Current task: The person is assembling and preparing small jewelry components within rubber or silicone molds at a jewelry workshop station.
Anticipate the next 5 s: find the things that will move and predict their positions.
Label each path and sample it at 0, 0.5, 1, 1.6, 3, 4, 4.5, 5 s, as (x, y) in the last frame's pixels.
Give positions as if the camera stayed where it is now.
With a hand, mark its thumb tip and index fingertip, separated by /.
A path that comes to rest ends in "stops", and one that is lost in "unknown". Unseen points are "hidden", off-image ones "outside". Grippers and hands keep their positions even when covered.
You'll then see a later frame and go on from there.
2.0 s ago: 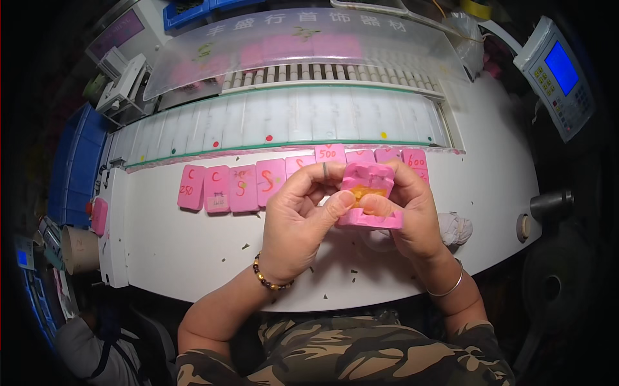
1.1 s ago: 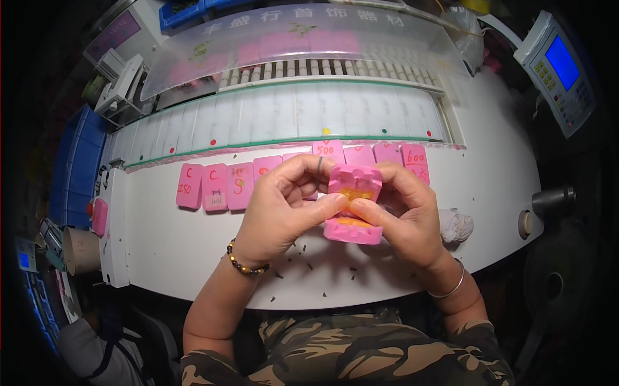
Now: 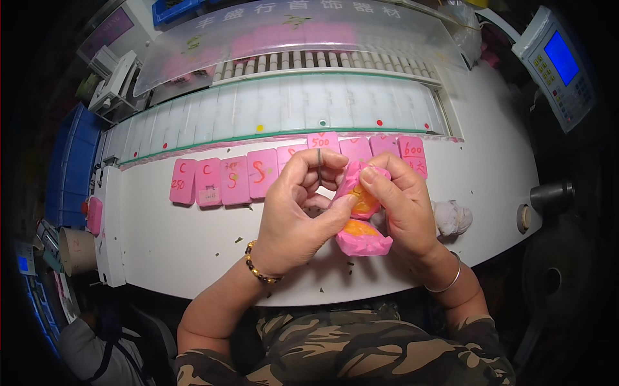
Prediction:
pink rubber mold: (363, 208) (353, 193) (353, 201) (349, 198) (348, 195) (349, 184) (361, 192) (356, 183)
thin gray-green wax loop: (319, 168) (307, 160) (313, 159) (306, 162) (303, 164) (310, 157) (324, 165) (318, 160)
left hand: (353, 200)/(340, 161) (340, 185)/(330, 156) (344, 194)/(335, 155) (339, 190)/(326, 149) (338, 189)/(320, 150) (323, 167)/(327, 156) (339, 194)/(335, 170) (343, 192)/(332, 164)
right hand: (366, 173)/(360, 181) (354, 188)/(352, 171) (360, 187)/(356, 162) (352, 193)/(351, 163) (350, 195)/(355, 165) (362, 177)/(363, 152) (371, 209)/(376, 178) (363, 200)/(367, 167)

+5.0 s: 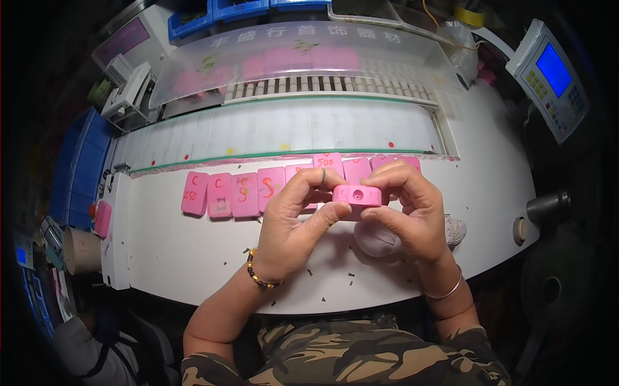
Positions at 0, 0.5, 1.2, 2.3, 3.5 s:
pink rubber mold: (357, 199) (327, 183) (359, 186) (380, 171) (183, 112)
pink rubber mold marked 600: (410, 163) (410, 163) (410, 163) hidden (407, 180)
thin gray-green wax loop: (323, 179) (289, 175) (328, 185) hidden hidden
left hand: (345, 207)/(335, 182) (334, 195)/(306, 176) (338, 202)/(338, 169) (300, 170)/(294, 149) (221, 133)/(207, 117)
right hand: (363, 214)/(367, 185) (332, 231)/(346, 179) (367, 193)/(366, 168) (396, 169)/(384, 150) (413, 203)/(411, 156)

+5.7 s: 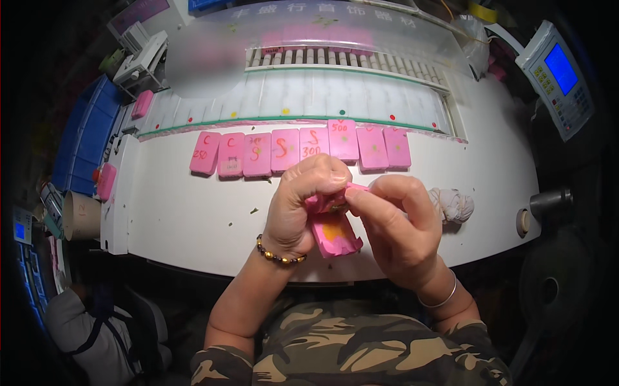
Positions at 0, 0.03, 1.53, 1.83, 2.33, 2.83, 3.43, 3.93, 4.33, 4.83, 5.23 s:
pink rubber mold marked 600: (332, 220) (332, 220) (339, 220) (353, 218) (368, 242) (322, 244) (328, 238) (329, 228) (325, 235) (338, 242) (349, 253)
pink and yellow mold insert: hidden hidden (352, 190) (346, 178) (377, 186) (336, 214) hidden hidden hidden hidden hidden
small green wax pattern: hidden hidden (360, 182) (363, 170) (385, 155) (367, 172) (349, 199) (349, 198) (347, 185) (345, 201) (343, 212)
left hand: (330, 174)/(318, 191) (331, 175)/(319, 192) (344, 171)/(343, 171) (325, 158)/(329, 157) (346, 202)/(342, 195) (330, 208)/(323, 205) (342, 198)/(342, 194) (330, 187)/(333, 186) (332, 181)/(335, 172) (348, 195)/(347, 194) (358, 210)/(354, 209)
right hand: (365, 212)/(356, 189) (365, 214)/(356, 190) (375, 176)/(380, 171) (379, 165)/(385, 157) (401, 148)/(398, 143) (384, 158)/(382, 155) (358, 189)/(358, 188) (359, 183)/(357, 182) (360, 167)/(357, 169) (360, 189)/(361, 185) (380, 203)/(373, 201)

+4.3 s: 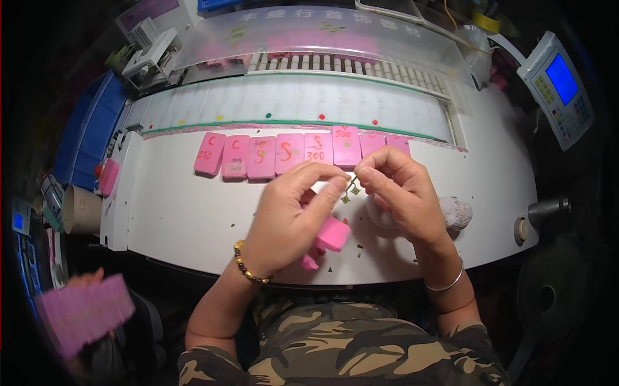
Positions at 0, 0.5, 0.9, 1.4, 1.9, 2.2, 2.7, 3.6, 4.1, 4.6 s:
pink rubber mold marked 600: (327, 237) (340, 245) (350, 256) (368, 254) (345, 234) (334, 232) (348, 251) (325, 253) (319, 246) (324, 252)
small green wax pattern: (350, 189) (348, 205) (346, 216) (346, 204) (347, 191) (347, 183) (370, 193) (343, 189) (339, 188) (337, 185)
left hand: (336, 184)/(339, 176) (351, 199)/(350, 198) (361, 214)/(357, 213) (377, 209)/(373, 207) (350, 188)/(355, 180) (346, 191)/(337, 172) (362, 208)/(358, 191) (337, 211)/(335, 196) (330, 209)/(325, 189) (334, 210)/(331, 193)
right hand: (364, 172)/(360, 174) (363, 193)/(364, 189) (382, 208)/(376, 205) (394, 196)/(398, 195) (379, 179)/(374, 172) (356, 184)/(350, 183) (378, 179)/(379, 184) (357, 176)/(357, 182) (357, 177)/(352, 179) (354, 182)/(348, 180)

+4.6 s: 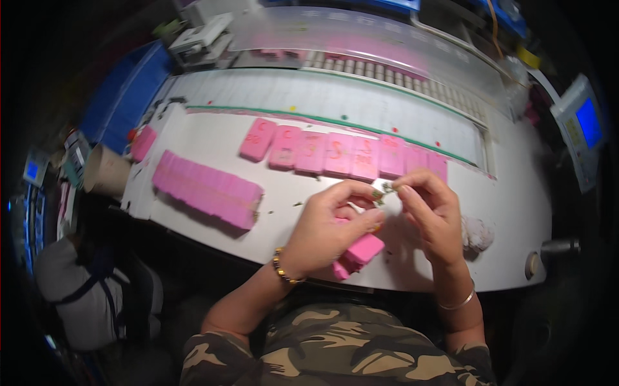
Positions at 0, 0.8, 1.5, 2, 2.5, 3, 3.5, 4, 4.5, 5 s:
pink rubber mold marked 600: (359, 253) (88, 192) (130, 214) (194, 238) (160, 240) (240, 233) (345, 218) (402, 196) (372, 204) (368, 215)
banded stack of pink molds: (207, 190) (207, 190) (205, 187) (193, 188) (170, 186) (200, 186) (207, 184) stops
white cloth powder pouch: (470, 234) (470, 234) (470, 234) (470, 234) (470, 234) (470, 234) (470, 234) (470, 234) (451, 227) (450, 205)
left hand: (375, 214)/(374, 198) (78, 158)/(76, 158) (239, 223)/(251, 178) (210, 219)/(212, 164) (186, 222)/(161, 155) (235, 221)/(240, 175) (345, 141)/(359, 146) (393, 152)/(425, 181) (365, 154)/(399, 178) (357, 150)/(386, 169)
right hand: (399, 191)/(393, 188) (387, 224)/(387, 214) (377, 239)/(374, 228) (374, 241)/(372, 228) (374, 242)/(372, 229) (376, 243)/(373, 229) (366, 268)/(370, 234) (397, 250)/(390, 231) (442, 242)/(432, 212) (433, 224)/(420, 194)

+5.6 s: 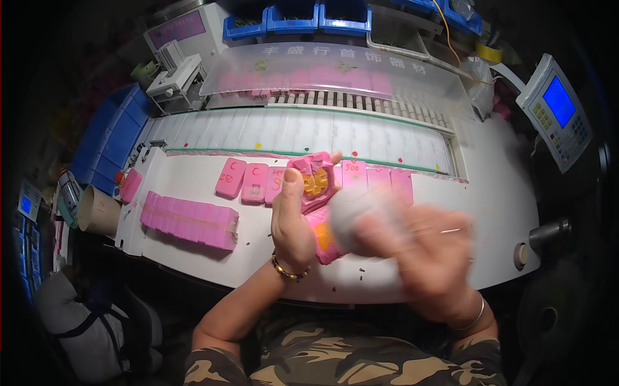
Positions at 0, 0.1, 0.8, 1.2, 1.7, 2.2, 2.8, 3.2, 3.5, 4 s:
pink rubber mold marked 600: (317, 205) (315, 203) (281, 205) (287, 218) (310, 226) (332, 238) (354, 249) (357, 254) (355, 251) (364, 257)
pink and yellow mold insert: (335, 245) (335, 245) (335, 245) (330, 241) (389, 221) (401, 210) (355, 218) hidden hidden hidden
white cloth powder pouch: (385, 226) (373, 241) (413, 230) (421, 232) stops
left hand: (284, 169)/(331, 157) (278, 172)/(321, 152) (241, 167)/(286, 174) (250, 181)/(292, 185) (274, 187)/(314, 195) (311, 193)/(348, 204) (332, 209)/(362, 208) (333, 209)/(365, 219) (327, 203)/(364, 219) (330, 213)/(370, 227)
right hand: (386, 251)/(364, 220) (379, 258)/(352, 233) (401, 248)/(388, 219) (339, 259)/(343, 255) (409, 228)/(404, 210) (412, 215)/(410, 203) (360, 243)/(353, 226) (353, 242)/(362, 236) (358, 240)/(369, 232) (363, 232)/(371, 228)

